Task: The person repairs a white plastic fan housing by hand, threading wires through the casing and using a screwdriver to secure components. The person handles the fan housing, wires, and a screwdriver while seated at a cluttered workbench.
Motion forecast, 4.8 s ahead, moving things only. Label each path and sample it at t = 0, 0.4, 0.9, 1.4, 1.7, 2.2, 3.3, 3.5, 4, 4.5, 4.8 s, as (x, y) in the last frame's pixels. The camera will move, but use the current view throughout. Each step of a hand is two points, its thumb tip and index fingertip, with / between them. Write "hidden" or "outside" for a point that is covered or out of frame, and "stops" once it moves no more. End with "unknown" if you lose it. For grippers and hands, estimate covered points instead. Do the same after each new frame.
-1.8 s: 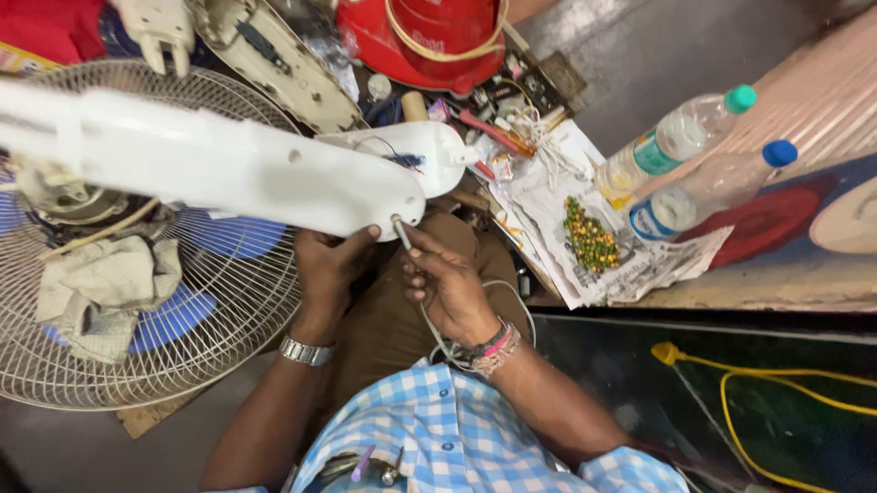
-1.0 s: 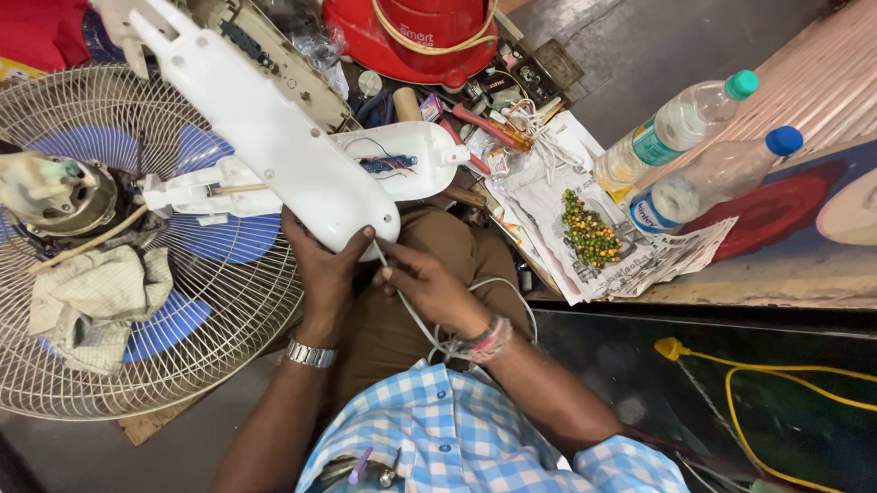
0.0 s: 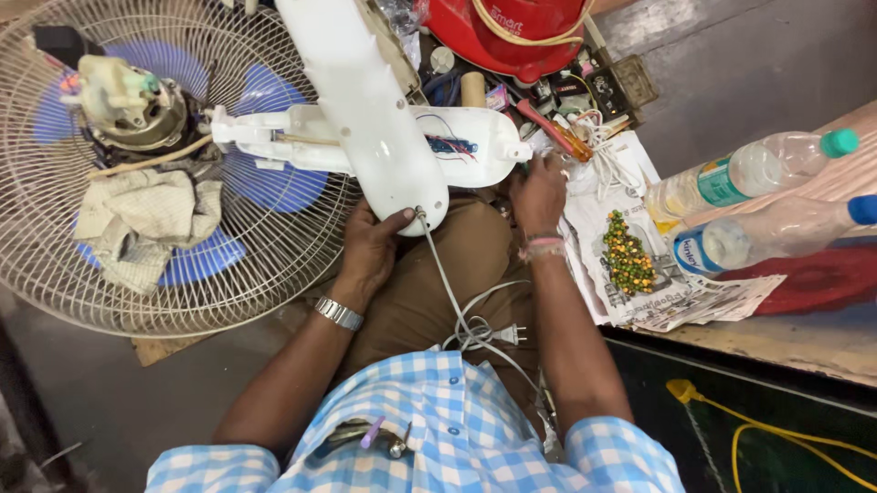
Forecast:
white plastic fan housing cover: (367, 103) (369, 109) (379, 109) (384, 110) (385, 111) (387, 116) (401, 118) (393, 116) (392, 121) (398, 126) (422, 118)
green-handled screwdriver: hidden (551, 225) (450, 221) (452, 225) (493, 234) (450, 242) hidden hidden (446, 225) (443, 227) (436, 226)
left hand: (412, 208)/(403, 184) (413, 215)/(401, 185) (415, 213)/(404, 182) (417, 210)/(411, 189) (417, 210)/(411, 185) (420, 212)/(417, 193) (428, 213)/(433, 203) (426, 211)/(433, 196) (425, 213)/(432, 197) (430, 225)/(437, 206) (438, 230)/(440, 210)
right hand: (519, 166)/(528, 145) (559, 204)/(555, 202) (430, 218)/(437, 213) (431, 226)/(432, 211) (470, 238)/(480, 223) (457, 250)/(464, 240) (437, 251)/(428, 232) (446, 256)/(440, 240) (460, 247)/(454, 224) (451, 249)/(439, 226) (444, 240)/(437, 223)

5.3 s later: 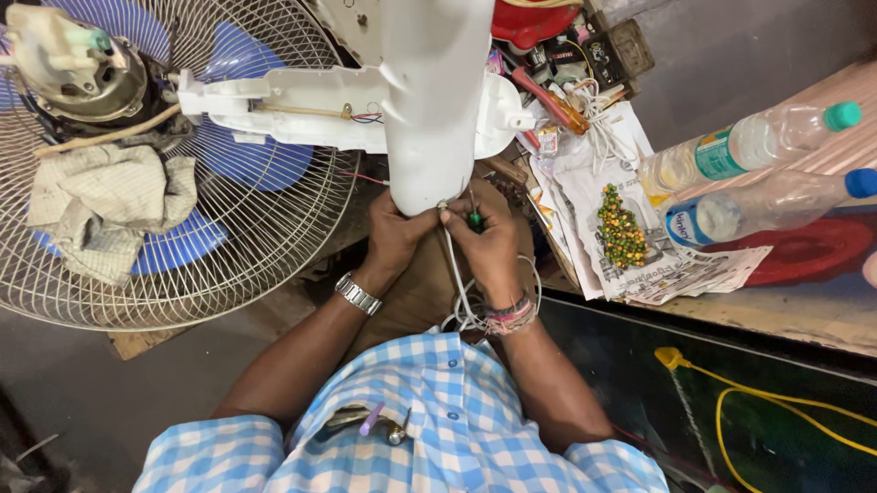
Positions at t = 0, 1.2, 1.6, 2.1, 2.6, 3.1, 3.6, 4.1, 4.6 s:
white plastic fan housing cover: (434, 85) (455, 95) (441, 92) (406, 98) (405, 100) (404, 100) (408, 94) stops
green-handled screwdriver: (474, 216) (476, 216) (468, 220) (446, 214) (442, 211) stops
left hand: (439, 209)/(436, 192) (441, 219)/(441, 201) (429, 209)/(425, 189) (419, 199)/(418, 177) (419, 200)/(421, 182) (420, 199)/(421, 179) (419, 196)/(421, 172) stops
right hand: (445, 215)/(449, 210) (452, 209)/(454, 199) (453, 227)/(453, 201) (455, 235)/(451, 210) (455, 233)/(445, 204) (457, 230)/(438, 200) (447, 223)/(431, 195) (459, 227)/(451, 209) (441, 223)/(432, 201)

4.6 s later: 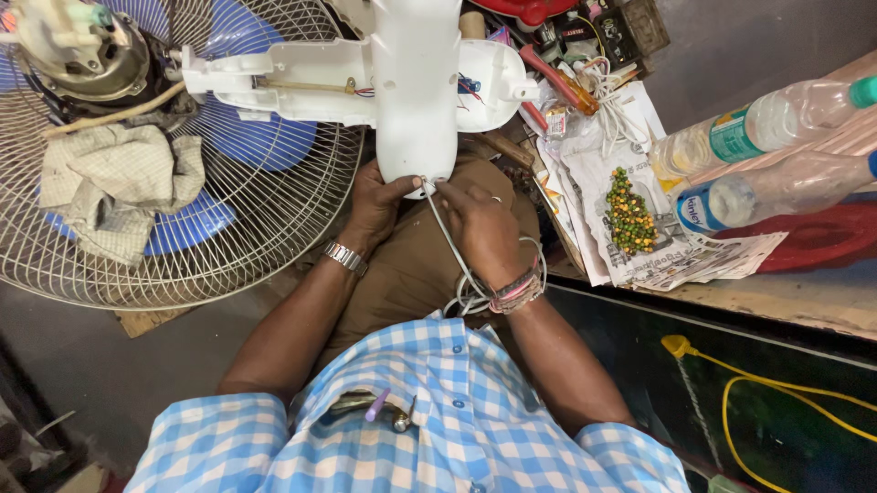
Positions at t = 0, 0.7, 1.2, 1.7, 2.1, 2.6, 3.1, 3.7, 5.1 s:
white plastic fan housing cover: (417, 75) (435, 65) (457, 71) (477, 71) (468, 71) (448, 66) (412, 33) (352, 12) outside
grey power cord with plug: (471, 282) (470, 280) (474, 283) (476, 281) (472, 283) (473, 279) (481, 275) (503, 250) (485, 285)
green-handled screwdriver: (450, 187) (448, 182) (445, 184) hidden hidden hidden (563, 156) hidden hidden
left hand: (422, 175)/(421, 155) (427, 179)/(422, 154) (429, 183)/(428, 161) (429, 189)/(428, 167) (426, 184)/(425, 160) (425, 181)/(420, 158) (420, 184)/(413, 158) (406, 143)/(395, 115) (427, 179)/(429, 161)
right hand: (447, 204)/(438, 183) (470, 195)/(455, 179) (472, 193)/(452, 178) (463, 192)/(457, 186) (457, 199)/(450, 183) (459, 197)/(444, 179) (553, 157)/(564, 136) (538, 109)/(544, 81) (447, 192)/(463, 145)

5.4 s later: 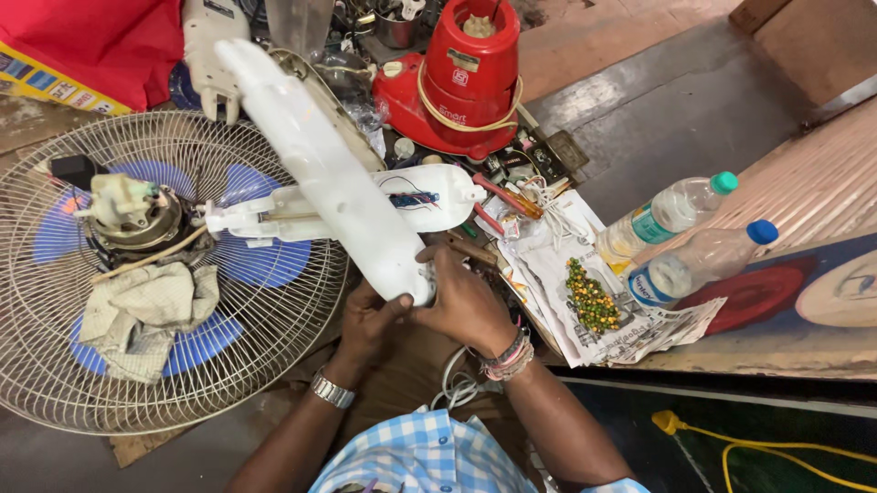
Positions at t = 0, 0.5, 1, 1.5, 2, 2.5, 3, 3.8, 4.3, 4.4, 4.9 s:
white plastic fan housing cover: (329, 175) (375, 179) (372, 186) (413, 149) (413, 149) (553, 86) (411, 93) (376, 122) (378, 129) stops
grey power cord with plug: (455, 377) (448, 379) (450, 382) (454, 356) (453, 350) (464, 334) (459, 309) (455, 308) (484, 278) stops
left hand: (408, 298)/(407, 284) (413, 313)/(419, 300) (430, 341)/(434, 301) (407, 292)/(411, 286) (387, 270)/(396, 270) (201, 257)/(202, 246) (309, 287)/(297, 267) (334, 254)/(334, 231) (398, 242)/(395, 236) (399, 240)/(399, 233) (413, 258)/(410, 239)
right hand: (411, 314)/(425, 256) (407, 332)/(428, 227) (403, 328)/(435, 229) (458, 309)/(475, 187) (471, 310)/(479, 184) (541, 217)/(594, 94) (493, 115)/(437, 72) (446, 170)/(446, 133) (434, 237)/(439, 222) (434, 234)/(435, 220) (431, 230)/(426, 223)

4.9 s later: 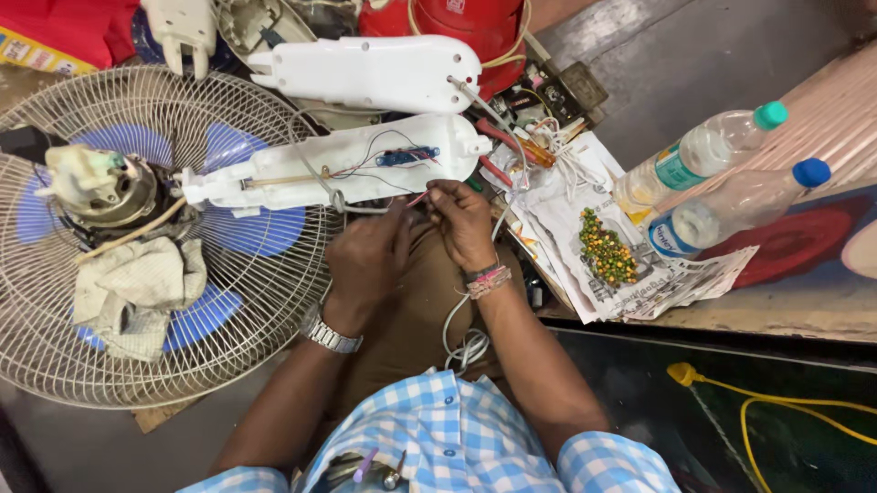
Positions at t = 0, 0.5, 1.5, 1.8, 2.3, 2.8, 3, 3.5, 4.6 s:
left hand: (410, 219)/(405, 198) (397, 201)/(394, 197) (388, 214)/(385, 209) (384, 222)/(381, 217) (383, 209)/(383, 201) (382, 206)/(382, 196) (379, 199)/(378, 188) stops
right hand: (430, 185)/(424, 178) (411, 184)/(408, 181) (403, 214)/(406, 196) (407, 212)/(410, 216) (421, 199)/(414, 185) (409, 200)/(405, 213) (407, 209)/(411, 191) (411, 203)/(416, 193) (413, 196)/(411, 198)

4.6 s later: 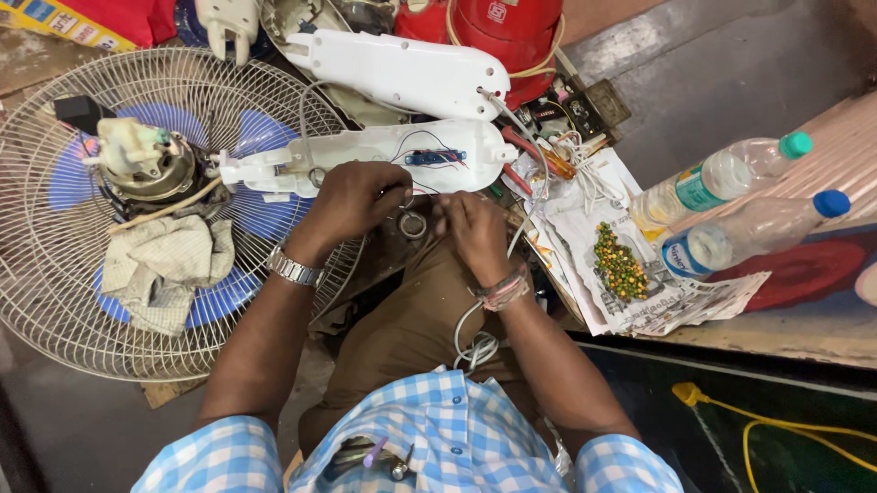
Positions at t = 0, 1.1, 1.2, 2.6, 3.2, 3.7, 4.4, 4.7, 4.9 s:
grey power cord with plug: (515, 240) (506, 261) (505, 260) (507, 253) (505, 259) (512, 245) (490, 287) stops
handful of green and yellow snack peas: hidden hidden hidden (625, 267) (457, 311) (497, 351) hidden hidden hidden
right hand: (442, 196)/(438, 199) (381, 379)/(380, 349) (379, 369)/(372, 340) (642, 253)/(647, 245) (467, 294)/(456, 301) (602, 310)/(491, 315) (467, 164)/(470, 128) (447, 187)/(441, 152) (449, 195)/(435, 166)

